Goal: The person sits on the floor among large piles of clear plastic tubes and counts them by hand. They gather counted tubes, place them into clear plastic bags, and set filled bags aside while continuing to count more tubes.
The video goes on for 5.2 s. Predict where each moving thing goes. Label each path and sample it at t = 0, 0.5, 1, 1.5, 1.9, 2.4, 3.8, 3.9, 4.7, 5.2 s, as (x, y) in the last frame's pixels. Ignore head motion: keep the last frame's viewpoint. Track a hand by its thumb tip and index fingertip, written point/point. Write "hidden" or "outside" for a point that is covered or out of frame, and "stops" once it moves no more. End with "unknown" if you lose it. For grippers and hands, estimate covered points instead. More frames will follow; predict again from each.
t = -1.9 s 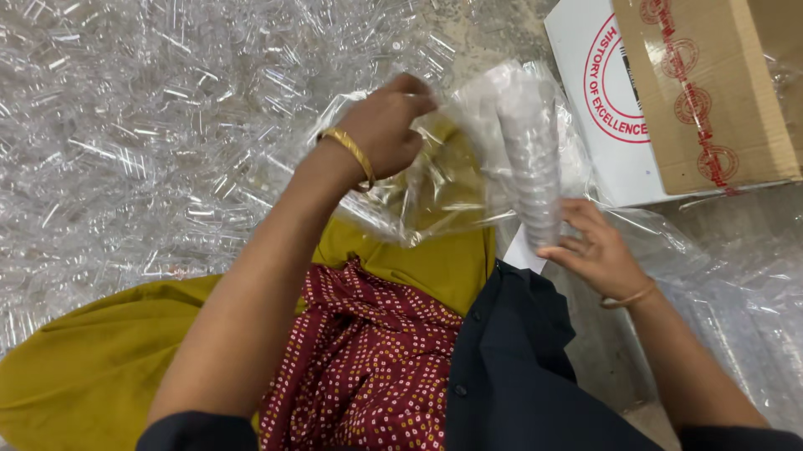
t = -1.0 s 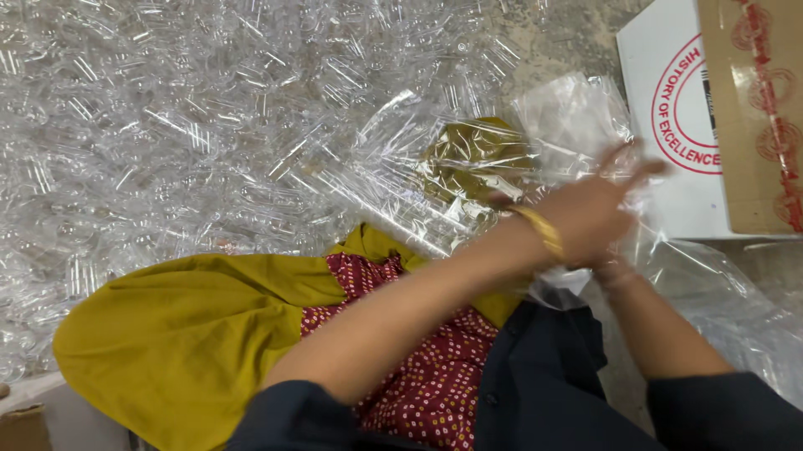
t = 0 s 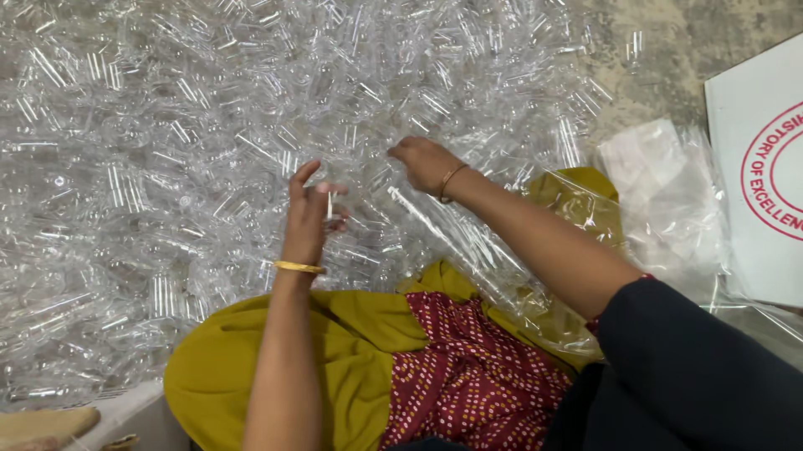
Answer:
stack of clear plastic tubes: (331, 204) (361, 194) (359, 182) (369, 183) (366, 154) (374, 150) (385, 173) (386, 176) (382, 209) (388, 165)
left hand: (327, 189)/(315, 160) (375, 219)/(345, 175) (380, 205)/(342, 171) (393, 222)/(358, 185) (387, 220)/(356, 181) (386, 232)/(362, 191) (337, 146)/(355, 129) (347, 144)/(357, 130) (391, 184)/(360, 139) (413, 205)/(369, 146)
right hand: (413, 161)/(385, 149) (419, 171)/(398, 149) (399, 151)/(400, 148) (392, 99)/(403, 78) (380, 87)/(373, 86) (384, 110)/(382, 78) (415, 296)/(424, 237) (417, 297)/(425, 238) (425, 294)/(410, 208) (500, 134)/(513, 80)

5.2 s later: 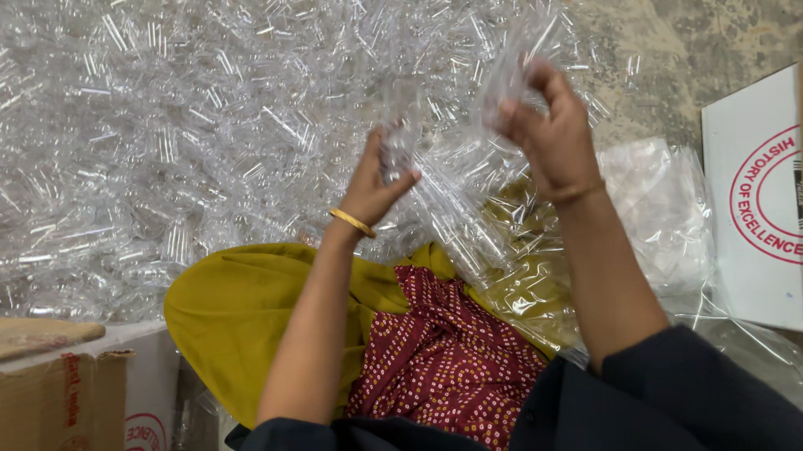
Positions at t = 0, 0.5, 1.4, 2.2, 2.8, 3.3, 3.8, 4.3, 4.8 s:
stack of clear plastic tubes: (401, 132) (439, 116) (383, 101) (394, 108) (387, 147) stops
left hand: (420, 172)/(388, 119) (437, 205)/(424, 159) (422, 169)/(391, 136) (402, 162)/(387, 127) (355, 134)/(360, 105) (354, 133)/(374, 114) (348, 137)/(372, 118) (351, 135)/(378, 119) (351, 131)/(378, 116)
right hand: (499, 106)/(517, 66) (451, 119)/(457, 93) (421, 207)/(418, 205) (407, 225)/(412, 189) (409, 255)/(417, 215) (417, 257)/(418, 220) (418, 252)/(424, 215) (420, 253)/(425, 216) (419, 258)/(420, 221)

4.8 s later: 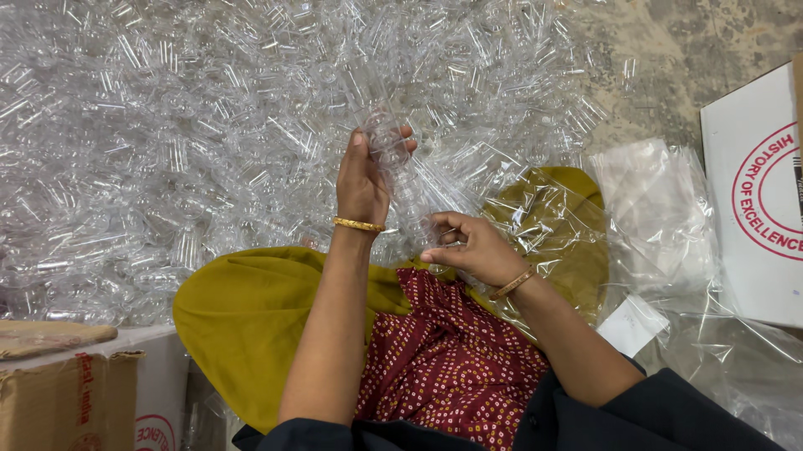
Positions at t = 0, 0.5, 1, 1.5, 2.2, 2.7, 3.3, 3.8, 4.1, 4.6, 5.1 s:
clear plastic bag: (521, 228) (521, 228) (496, 242) (494, 235) (528, 229) (520, 236) (538, 241) (508, 242) (497, 242) (486, 254) (474, 256)
stack of clear plastic tubes: (394, 157) (403, 154) (646, 201) (610, 308) (471, 202) (459, 213) (463, 225) (451, 215) hidden hidden hidden
left hand: (356, 136)/(382, 120) (363, 134)/(391, 120) (577, 283)/(568, 271) (562, 250)/(570, 243) (641, 294)/(686, 253) (644, 320)/(700, 264) (706, 343)/(766, 282) (647, 299)/(691, 260) (495, 215)/(492, 206) (473, 218)/(481, 208) (345, 165)/(371, 169)
right hand: (424, 259)/(425, 223) (432, 261)/(432, 224) (627, 298)/(667, 257) (664, 362)/(686, 333) (509, 228)/(514, 198) (506, 255)/(505, 221) (521, 284)/(505, 256) (569, 288)/(559, 251) (667, 258)/(659, 236) (534, 153)/(546, 135) (425, 143)/(386, 139)

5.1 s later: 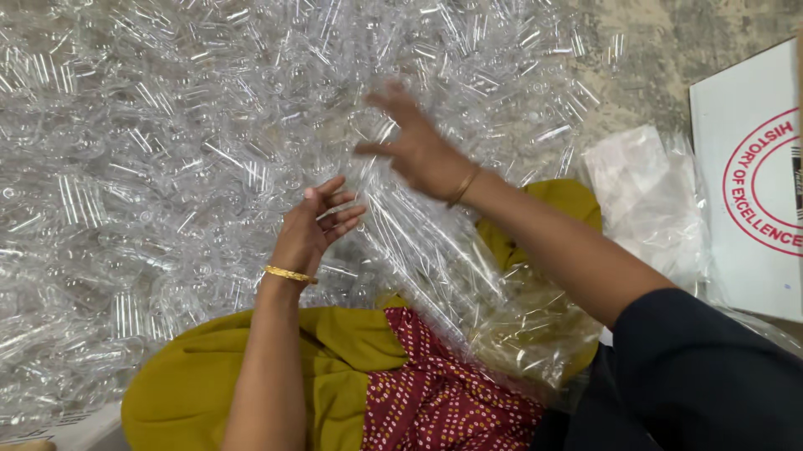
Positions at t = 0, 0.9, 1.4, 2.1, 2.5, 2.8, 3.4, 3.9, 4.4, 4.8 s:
stack of clear plastic tubes: hidden (331, 200) (339, 193) (342, 186) (333, 179) (334, 177) (368, 165) (344, 148) (334, 117) (313, 174)
left hand: (310, 188)/(341, 183) (300, 194)/(325, 177) (338, 203)/(322, 170) (354, 209)/(320, 163) (344, 201)/(321, 168) (346, 203)/(318, 164) (360, 218)/(337, 174) (321, 188)/(315, 142) (292, 146)/(299, 109) (327, 215)/(289, 178)
right hand: (400, 150)/(355, 152) (395, 155)/(390, 140) (343, 180)/(326, 146) (379, 168)/(341, 151) (422, 73)/(419, 66) (421, 89)/(417, 86) (401, 123)/(398, 128) (396, 132)/(370, 106) (405, 120)/(373, 83) (360, 143)/(349, 120)

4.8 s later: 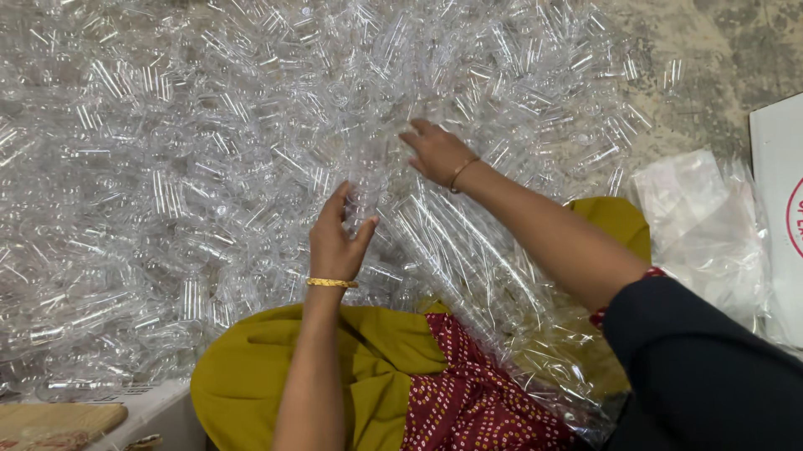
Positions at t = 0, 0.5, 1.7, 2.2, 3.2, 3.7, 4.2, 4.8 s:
stack of clear plastic tubes: (366, 182) (366, 163) (347, 145) (364, 118) (392, 135) (422, 181) (428, 191) (422, 187)
left hand: (376, 221)/(344, 184) (371, 217)/(340, 178) (330, 214)/(308, 173) (344, 207)/(320, 170) (317, 154)/(327, 122) (377, 133)/(372, 103) (378, 151)/(359, 106) (370, 148)/(355, 106)
right hand: (410, 155)/(401, 133) (399, 101)/(409, 108) (398, 156)/(390, 131) (421, 84)/(411, 70) (438, 234)/(430, 201) (465, 276)/(462, 242) (464, 289)/(467, 249) (465, 290)/(461, 238)

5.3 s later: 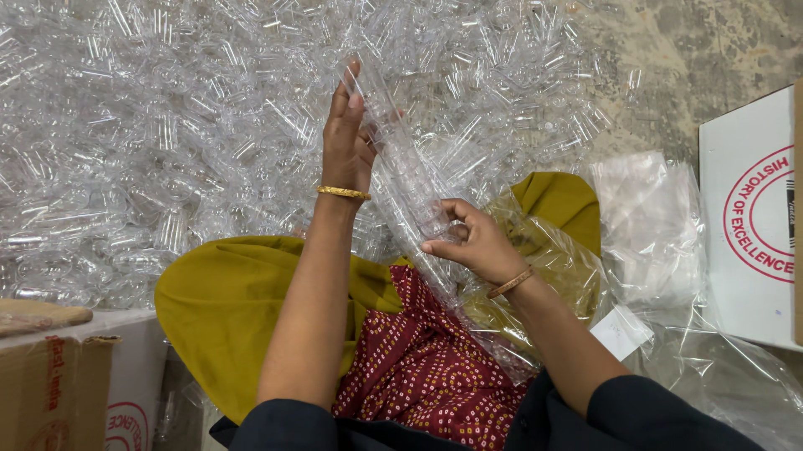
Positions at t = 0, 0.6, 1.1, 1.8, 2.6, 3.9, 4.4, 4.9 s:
clear plastic bag: (489, 273) (489, 273) (489, 273) (489, 273) (457, 239) (499, 263) (476, 277) (480, 276)
stack of clear plastic tubes: (398, 150) (396, 150) (402, 148) (407, 146) (622, 299) hidden hidden hidden
left hand: (356, 98)/(356, 63) (337, 95)/(360, 74) (356, 97)/(375, 75) (362, 93)/(388, 77) (530, 297)/(544, 287) (533, 194)/(530, 188) (449, 211)/(444, 198) (413, 153)/(408, 127)
right hand: (425, 249)/(431, 208) (428, 243)/(430, 200) (424, 246)/(438, 202) (425, 246)/(443, 202) (623, 339)/(654, 318) (642, 276)/(632, 266) (498, 168)/(492, 144) (461, 168)/(442, 155)

